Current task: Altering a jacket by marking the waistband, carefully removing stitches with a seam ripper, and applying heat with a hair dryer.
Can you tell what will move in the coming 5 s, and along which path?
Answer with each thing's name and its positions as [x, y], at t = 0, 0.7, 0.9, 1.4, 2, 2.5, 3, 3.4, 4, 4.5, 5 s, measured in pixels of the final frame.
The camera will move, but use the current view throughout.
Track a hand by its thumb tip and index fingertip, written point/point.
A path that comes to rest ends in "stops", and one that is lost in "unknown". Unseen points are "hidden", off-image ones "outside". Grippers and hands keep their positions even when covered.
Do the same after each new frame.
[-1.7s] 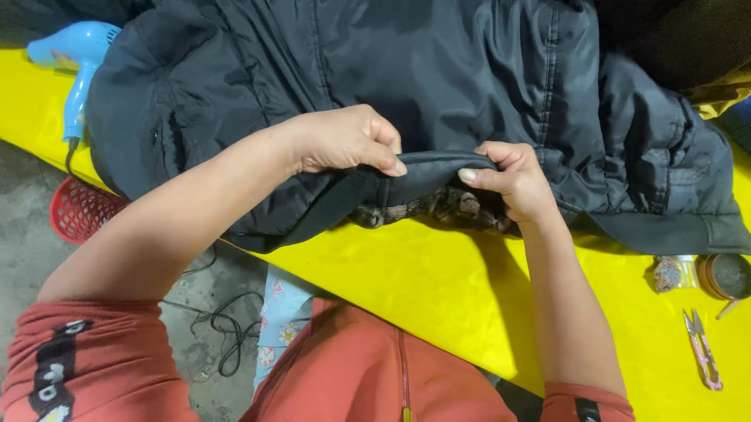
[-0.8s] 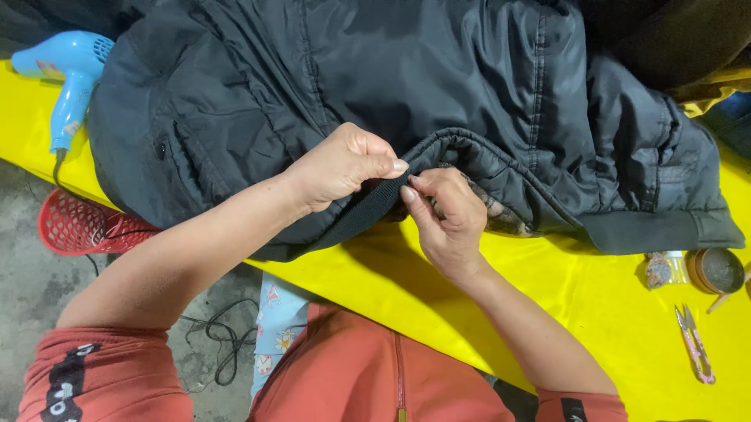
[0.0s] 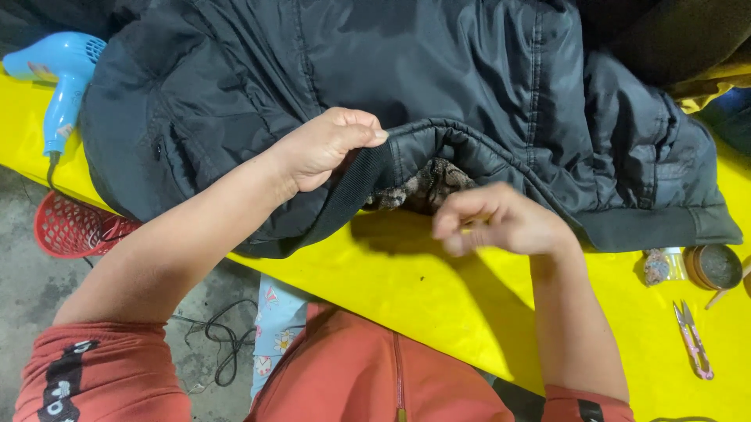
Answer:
black padded jacket: [381, 100] [383, 100] [386, 100] [387, 92] [401, 97] [388, 102] [392, 96] [402, 87] [397, 93] [386, 95] [390, 99]
left hand: [379, 139]/[374, 151] [383, 136]/[370, 151] [378, 137]/[365, 153] [375, 129]/[364, 135] [464, 182]/[460, 191] [452, 166]/[462, 168] [447, 154]/[456, 157] [448, 162]/[456, 161] [523, 181]/[525, 182] [499, 159]/[503, 160] [496, 158]/[497, 164]
right hand: [451, 248]/[441, 243] [423, 172]/[425, 167] [399, 191]/[405, 184] [480, 164]/[483, 169] [487, 149]/[492, 173] [490, 166]/[501, 178] [529, 151]/[536, 138] [537, 177]/[533, 180] [546, 125]/[570, 124] [526, 186]/[528, 187] [610, 174]/[600, 187]

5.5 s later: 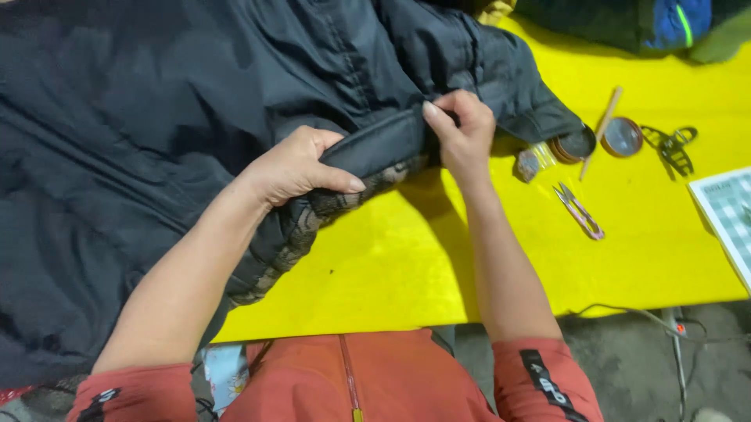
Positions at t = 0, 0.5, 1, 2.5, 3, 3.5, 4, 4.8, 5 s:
black padded jacket: [235, 115] [251, 114] [227, 120] [229, 126] [234, 127] [230, 128] [236, 133] [250, 140] [258, 142]
pink thread snips: [578, 211] [578, 211] [576, 212] [400, 174] [390, 184] [380, 184] [387, 187] [422, 147] [435, 140]
left hand: [361, 187]/[360, 163] [348, 155]/[349, 146] [349, 147]/[349, 141] [370, 171]/[370, 155] [367, 173]/[365, 155] [363, 171]/[365, 155] [364, 175]/[367, 158] [370, 186]/[373, 164] [373, 210]/[379, 182]
right hand: [425, 106]/[430, 109] [570, 192]/[583, 181] [587, 198]/[593, 192] [369, 191]/[377, 175] [382, 200]/[373, 177] [381, 196]/[374, 178] [364, 198]/[377, 182] [397, 158]/[408, 113] [407, 143]/[417, 135]

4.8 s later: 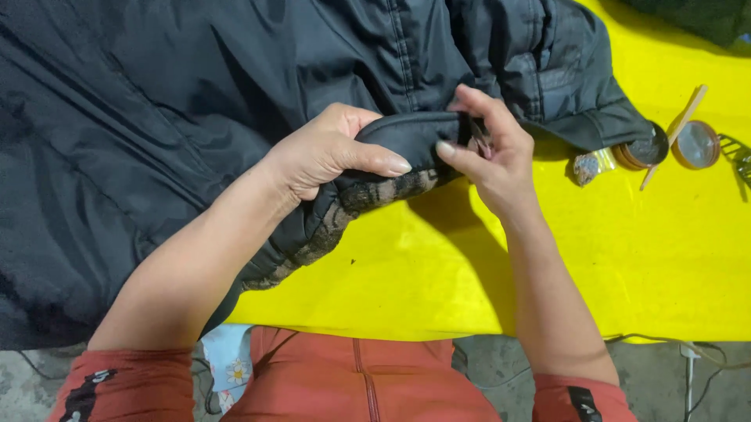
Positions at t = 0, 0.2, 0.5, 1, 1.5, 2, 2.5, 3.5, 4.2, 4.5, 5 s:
black padded jacket: [272, 108] [282, 110] [280, 99] [260, 98] [264, 97] [262, 95] [264, 92] [268, 85] stops
pink thread snips: [479, 137] [493, 129] [484, 127] [456, 170] [438, 181] [437, 183] [492, 146] [475, 161] [474, 166] [469, 169] [479, 164]
left hand: [408, 176]/[412, 150] [407, 205]/[416, 172] [407, 173]/[412, 168] [403, 157]/[405, 161] [403, 164]/[405, 172] [399, 165]/[407, 168] [389, 169]/[409, 165] [443, 126]/[444, 129] [438, 125]/[438, 130] [436, 125]/[439, 130] [440, 122]/[444, 124]
right hand: [438, 145]/[459, 92] [452, 128]/[464, 119] [447, 132]/[483, 76] [425, 206]/[440, 138] [426, 191]/[421, 159] [422, 188]/[421, 167] [454, 151]/[470, 95] [452, 172]/[452, 145] [457, 179]/[452, 148] [449, 177]/[449, 153] [480, 145]/[477, 131]

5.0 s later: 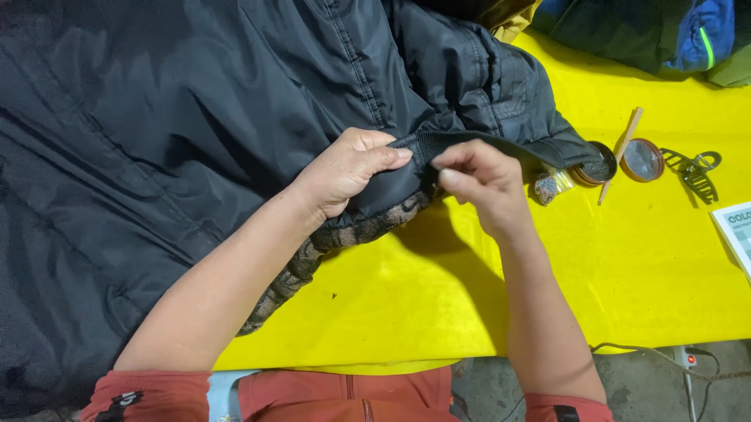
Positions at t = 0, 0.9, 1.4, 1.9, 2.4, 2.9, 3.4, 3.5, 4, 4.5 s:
pink thread snips: [441, 194] [455, 184] [447, 185] [450, 187] [469, 164] [490, 156] [496, 154] [526, 152] [545, 128] [447, 171]
left hand: [405, 158]/[409, 159] [407, 150]/[413, 151] [404, 151]/[408, 152] [407, 154]/[408, 159] [408, 155]/[412, 157] [413, 162]/[417, 167] [419, 179]/[430, 172] [412, 169]/[423, 158] [407, 187]/[409, 166] [406, 177]/[411, 170]
right hand: [441, 176]/[438, 164] [440, 194]/[435, 168] [432, 188]/[429, 171] [424, 179]/[430, 170] [438, 168]/[435, 162] [455, 153]/[452, 155] [464, 149]/[462, 154] [497, 135]/[491, 129] [513, 119]/[518, 126] [410, 176]/[445, 110]

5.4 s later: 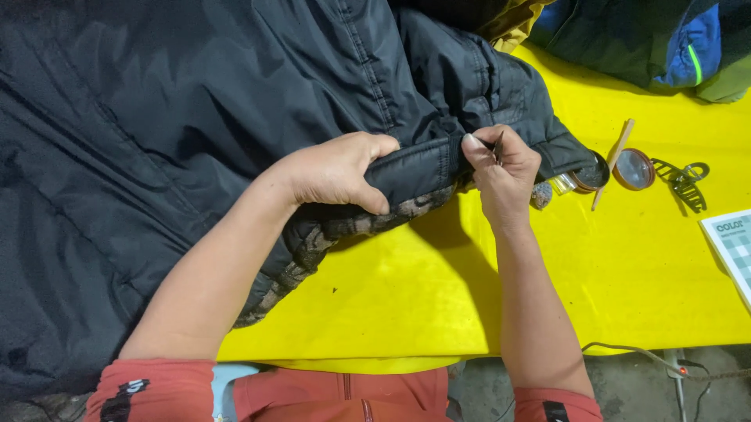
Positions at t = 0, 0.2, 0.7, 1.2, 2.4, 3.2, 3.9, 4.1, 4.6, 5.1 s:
black padded jacket: [251, 134] [248, 135] [245, 138] [243, 139] [239, 141] [223, 172] [226, 191] [230, 190] [216, 193] [222, 189]
pink thread snips: [494, 152] [490, 152] [426, 195] [418, 196] [478, 175] [415, 235] [444, 247] [392, 262] [370, 223] [356, 193]
left hand: [387, 209]/[409, 168] [388, 198]/[405, 171] [394, 179]/[400, 172] [393, 170]/[399, 162] [334, 230]/[355, 192] [380, 334]/[360, 321] [338, 238]/[330, 227] [331, 245]/[329, 241] [324, 244]/[322, 229] [327, 251]/[327, 235]
right hand: [467, 134]/[469, 139] [460, 133]/[468, 124] [389, 208]/[417, 160] [383, 207]/[411, 163] [474, 171]/[463, 164] [385, 222]/[361, 186] [400, 244]/[389, 217] [367, 242]/[350, 225] [336, 231]/[320, 193] [327, 209]/[331, 212]

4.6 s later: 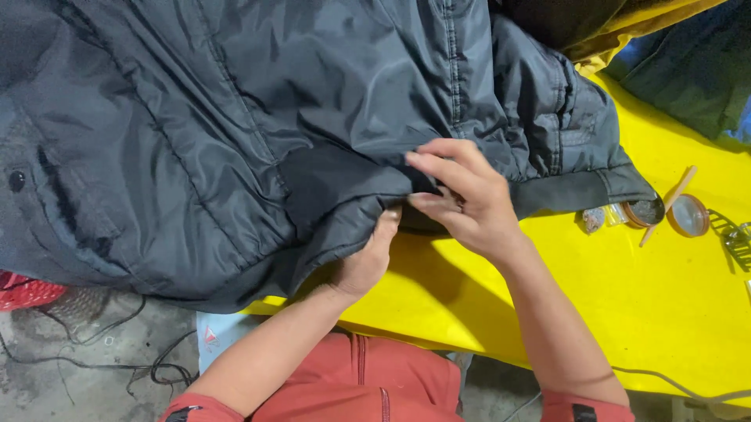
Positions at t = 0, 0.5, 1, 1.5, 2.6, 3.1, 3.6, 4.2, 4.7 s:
pink thread snips: [449, 195] [432, 169] [429, 167] [427, 186] [443, 181] [454, 163] [455, 179] [473, 169] [462, 170]
left hand: [395, 209]/[393, 196] [399, 214]/[399, 201] [407, 221]/[402, 204] [399, 222]/[396, 199] [402, 233]/[399, 208] [407, 235]/[403, 202] [397, 235]/[399, 207] [381, 206]/[390, 178] [414, 227]/[399, 195]
right hand: [413, 196]/[410, 157] [402, 178]/[403, 183] [391, 177]/[401, 176] [392, 208]/[395, 179] [413, 169]/[414, 179] [422, 176]/[422, 159] [414, 203]/[414, 174] [436, 180]/[437, 178] [428, 173]/[433, 183]

